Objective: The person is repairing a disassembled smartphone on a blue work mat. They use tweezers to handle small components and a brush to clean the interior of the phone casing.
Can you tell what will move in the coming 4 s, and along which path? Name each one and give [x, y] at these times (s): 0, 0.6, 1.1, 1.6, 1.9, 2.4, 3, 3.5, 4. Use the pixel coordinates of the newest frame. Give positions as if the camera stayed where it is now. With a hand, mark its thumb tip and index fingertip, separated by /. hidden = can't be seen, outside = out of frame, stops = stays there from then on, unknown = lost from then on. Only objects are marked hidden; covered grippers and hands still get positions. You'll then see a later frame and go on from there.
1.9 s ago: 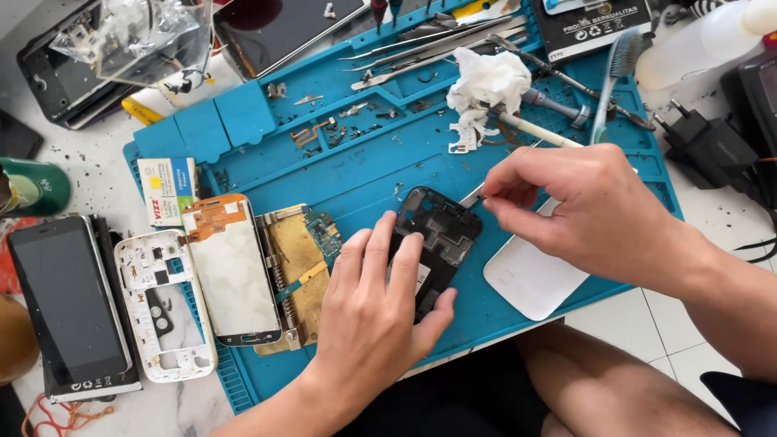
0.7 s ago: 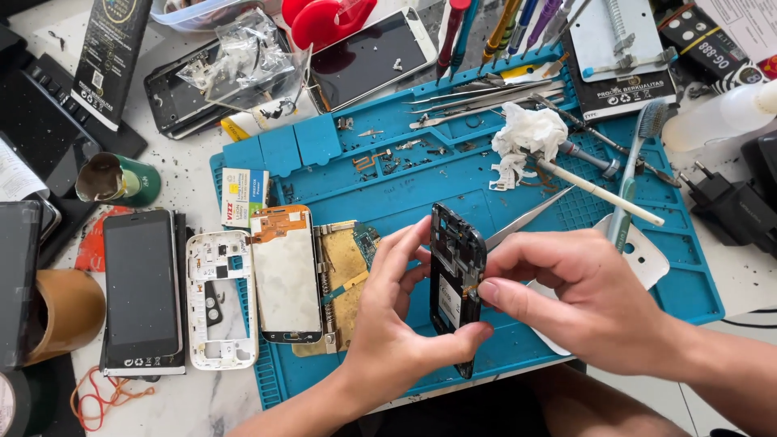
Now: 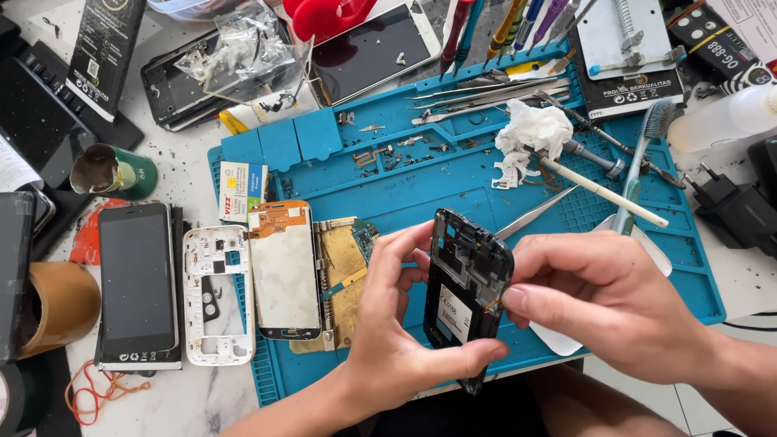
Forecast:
black phone midframe: [466, 295] [462, 290] [474, 316] [435, 316] [430, 311] [447, 262] [503, 250] [460, 268] [466, 266]
left hand: [499, 350]/[435, 224] [486, 333]/[418, 228] [454, 309]/[463, 263] [419, 292]/[475, 272] [413, 284]/[464, 256] outside outside outside [137, 15]/outside
right hand: [508, 296]/[520, 311] [515, 270]/[510, 288] [503, 250]/[502, 268] [579, 190]/[585, 182] [530, 222]/[524, 206] [492, 296]/[460, 262] [552, 296]/[520, 260] [504, 304]/[475, 274] [509, 301]/[483, 270]

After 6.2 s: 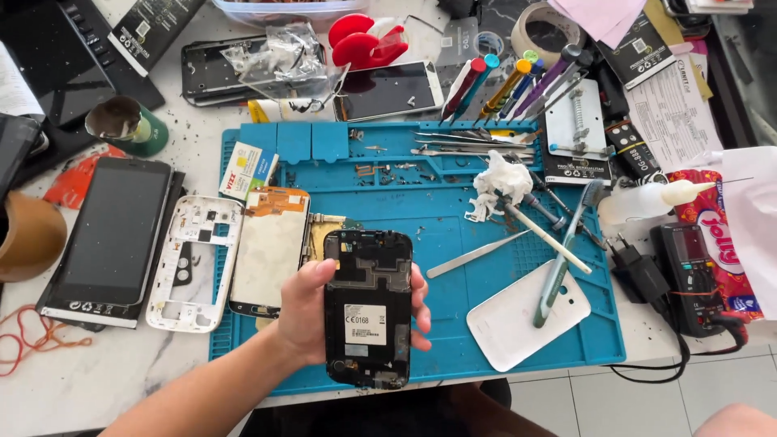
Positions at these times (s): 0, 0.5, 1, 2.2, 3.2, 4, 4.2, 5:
black phone midframe: [367, 308] [372, 296] [375, 290] [379, 325] [382, 336] [381, 333] [381, 332] [377, 339]
white-handled craft knife: [549, 239] [549, 239] [549, 239] [555, 281] [531, 299] [524, 313] [524, 320] [509, 341]
left hand: [335, 264]/[415, 284] [340, 252]/[414, 263] [303, 220]/[426, 259] [352, 243]/[436, 309] [357, 261]/[445, 327] [353, 255]/[438, 305] [351, 256]/[436, 305] [344, 263]/[396, 292]

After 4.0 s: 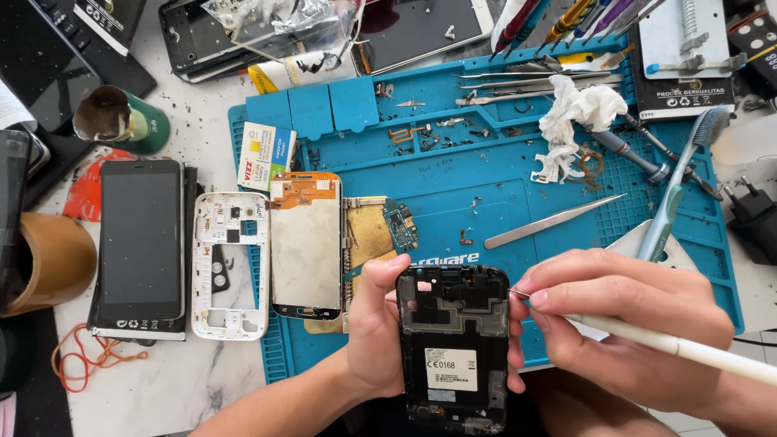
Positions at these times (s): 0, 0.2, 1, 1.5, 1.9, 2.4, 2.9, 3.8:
white-handled craft knife: [674, 346] [671, 353] [651, 384] [644, 387] [635, 392] [632, 386] [633, 387] [628, 394]
left hand: [406, 254]/[520, 308] [403, 255]/[518, 309] [395, 261]/[461, 290] [395, 257]/[454, 294] [392, 259]/[462, 296] [396, 257]/[476, 298] [403, 253]/[506, 318] [397, 258]/[452, 308]
right hand: [532, 306]/[541, 308] [534, 312]/[538, 310] [523, 326]/[531, 324] [521, 327]/[524, 325] [523, 331]/[520, 325] [520, 324]/[519, 316] [525, 327]/[519, 319] [525, 337]/[519, 328]

